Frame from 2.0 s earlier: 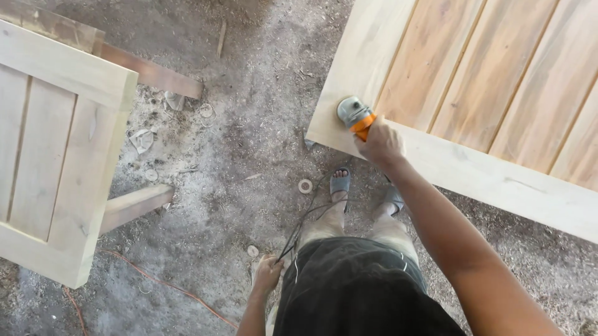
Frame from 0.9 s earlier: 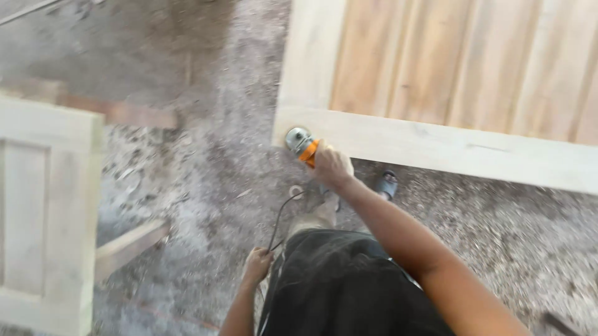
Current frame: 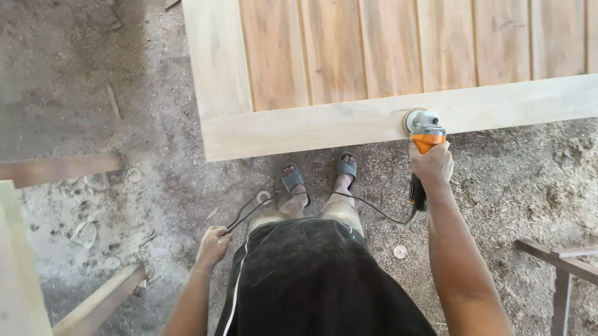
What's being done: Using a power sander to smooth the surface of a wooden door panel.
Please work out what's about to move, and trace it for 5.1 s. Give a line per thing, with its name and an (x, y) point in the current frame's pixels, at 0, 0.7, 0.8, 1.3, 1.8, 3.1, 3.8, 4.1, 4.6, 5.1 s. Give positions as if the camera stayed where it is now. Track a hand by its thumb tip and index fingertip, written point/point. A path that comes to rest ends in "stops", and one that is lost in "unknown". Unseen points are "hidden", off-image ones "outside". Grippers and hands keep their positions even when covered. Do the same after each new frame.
orange and grey power sander: (426, 138) (240, 146) (253, 136) (347, 125) (443, 121) (322, 164) (456, 145) (519, 127) (412, 115) (471, 112)
black power cord: (273, 198) (231, 212) (231, 212) (252, 202) (299, 198) (253, 206) (380, 169) (400, 167) (370, 148) (453, 154)
left hand: (232, 235)/(229, 233) (221, 258)/(222, 261) (220, 259)/(222, 261) (227, 237)/(226, 240) (230, 239)/(229, 241) (234, 233)/(233, 239) (315, 185)/(313, 183) (349, 169)/(347, 165) (362, 150)/(352, 151) (377, 139)/(363, 145)
right hand: (408, 149)/(430, 152) (247, 163)/(259, 148) (258, 154)/(269, 139) (342, 141)/(361, 131) (425, 129)/(447, 135) (318, 181)/(337, 171) (443, 157)/(466, 155) (501, 132)/(522, 136) (409, 134)/(427, 122) (467, 129)/(486, 118)

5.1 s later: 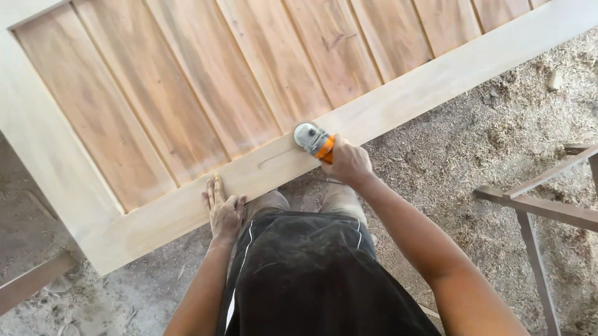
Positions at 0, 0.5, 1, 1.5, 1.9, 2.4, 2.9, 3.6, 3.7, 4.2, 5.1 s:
orange and grey power sander: (320, 145) (442, 85) (477, 75) (343, 153) (331, 174) (446, 118) (498, 65) (341, 161) (362, 146) (505, 60) (426, 119)
black power cord: (329, 182) (414, 147) (412, 154) (314, 189) (296, 189) (397, 158) (431, 141) (449, 137) (451, 136) (464, 132) (371, 142)
left hand: (248, 197)/(239, 205) (328, 163)/(312, 172) (320, 174)/(304, 181) (255, 198)/(241, 207) (247, 199)/(235, 211) (331, 168)/(317, 173) (351, 167)/(336, 172) (277, 192)/(267, 200) (285, 186)/(275, 196) (369, 141)/(356, 153) (352, 135)/(344, 143)
right hand: (323, 163)/(337, 146) (438, 102)/(457, 90) (463, 87)/(491, 81) (339, 170)/(359, 156) (335, 193)/(350, 177) (437, 133)/(458, 124) (483, 80)/(511, 73) (351, 175)/(360, 158) (369, 165)/(380, 148) (494, 78)/(517, 68) (426, 136)/(443, 120)

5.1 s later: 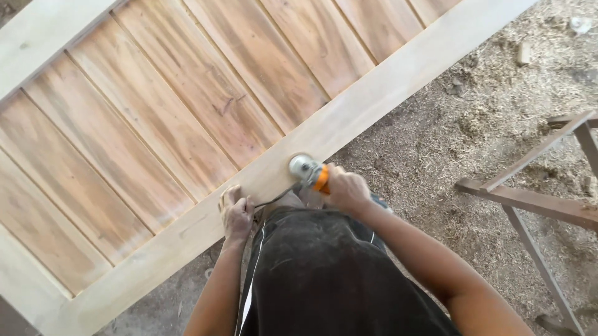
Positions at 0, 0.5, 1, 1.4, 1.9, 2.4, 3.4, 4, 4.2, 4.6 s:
orange and grey power sander: (316, 175) (447, 82) (512, 13) (401, 80) (445, 53) outside outside outside (512, 33) (471, 72)
black power cord: (276, 199) (442, 135) (465, 102) (450, 99) (432, 96) (510, 51) (530, 48) (509, 63) (476, 75) (396, 102)
left hand: (253, 198)/(249, 205) (329, 147)/(321, 156) (361, 132)/(353, 144) (353, 133)/(343, 144) (367, 121)/(357, 135) (429, 75)/(416, 89) (433, 72)/(420, 86) (429, 90)/(416, 92) (408, 100)/(399, 100) (373, 109)/(341, 96)
right hand: (318, 192)/(334, 172) (444, 105)/(464, 89) (498, 33)/(522, 24) (408, 98)/(418, 78) (451, 71)/(463, 51) (533, 9)/outside outside (563, 14)/(585, 2) (508, 53)/(527, 39) (481, 83)/(491, 63)

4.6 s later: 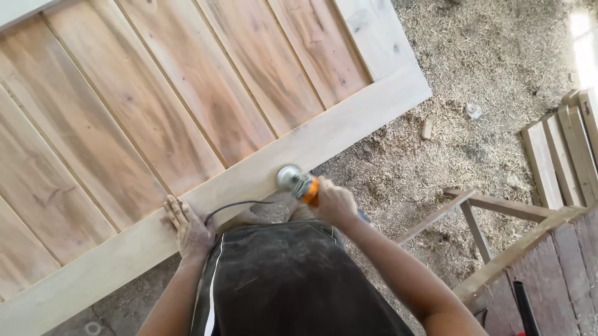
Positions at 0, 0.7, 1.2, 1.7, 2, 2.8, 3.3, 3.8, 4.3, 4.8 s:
orange and grey power sander: (306, 188) (387, 97) (242, 191) (221, 224) (301, 164) (363, 119) (229, 197) (268, 182) (315, 151) (332, 140)
black power cord: (241, 203) (336, 158) (210, 246) (161, 262) (248, 215) (313, 170) (183, 238) (217, 223) (273, 191) (310, 186)
left hand: (213, 210)/(179, 196) (261, 187)/(232, 171) (148, 253)/(111, 248) (99, 272)/(65, 282) (178, 222)/(144, 221) (259, 188)/(238, 167) (154, 236)/(122, 232) (177, 221)/(145, 216) (228, 196)/(203, 183) (267, 186)/(244, 163)
right hand: (313, 200)/(323, 182) (376, 114)/(396, 107) (240, 208)/(258, 194) (227, 241)/(235, 214) (299, 181)/(314, 164) (356, 136)/(368, 124) (237, 214)/(245, 195) (272, 197)/(282, 182) (313, 168)/(325, 155) (330, 159)/(342, 149)

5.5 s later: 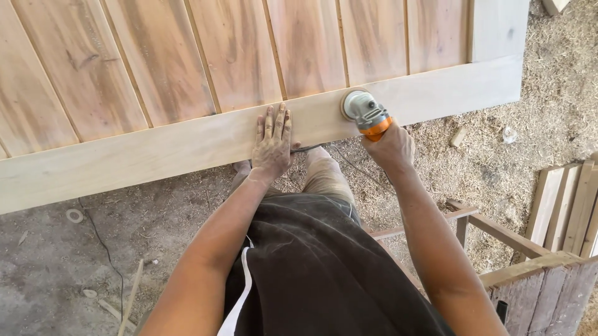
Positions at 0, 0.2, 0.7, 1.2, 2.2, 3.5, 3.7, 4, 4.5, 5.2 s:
orange and grey power sander: (373, 121) (379, 114) (322, 117) (320, 130) (471, 120) (445, 127) (489, 120) (516, 100) (363, 113) (84, 180)
black power cord: (336, 150) (346, 147) (282, 154) (246, 157) (388, 153) (395, 156) (417, 143) (425, 138) (299, 172) (65, 209)
left hand: (299, 143)/(286, 111) (299, 144)/(285, 112) (267, 148)/(245, 119) (218, 145)/(179, 131) (321, 137)/(306, 105) (340, 128)/(322, 95) (361, 124)/(350, 90) (358, 126)/(343, 93) (224, 149)/(197, 122) (36, 213)/(1, 209)
right hand: (368, 138)/(384, 130) (367, 135)/(382, 128) (322, 138)/(335, 129) (319, 149)/(334, 137) (451, 129)/(466, 127) (434, 143)/(448, 136) (475, 134)/(487, 134) (497, 111)/(511, 112) (349, 131)/(368, 129) (94, 196)/(106, 184)

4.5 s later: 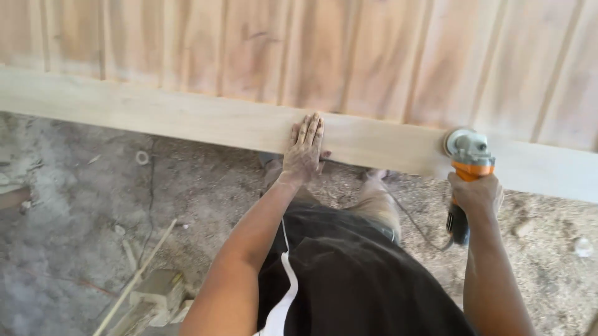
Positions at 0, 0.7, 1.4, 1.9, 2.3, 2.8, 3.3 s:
orange and grey power sander: (471, 165) (206, 135) (359, 184) (315, 160) (124, 126) outside (82, 178)
black power cord: (392, 198) (173, 154) (293, 196) (236, 177) (99, 157) (16, 172) (98, 229)
left hand: (328, 152)/(317, 120) (152, 149)/(128, 135) (261, 159)/(256, 130) (178, 144)/(165, 114) (54, 150)/(28, 132) (19, 192)/(24, 176) (101, 221)/(108, 228)
right hand: (451, 178)/(468, 183) (208, 152)/(220, 145) (343, 192)/(360, 196) (297, 169)/(318, 174) (117, 143)/(138, 140) outside (31, 195)/(43, 186)

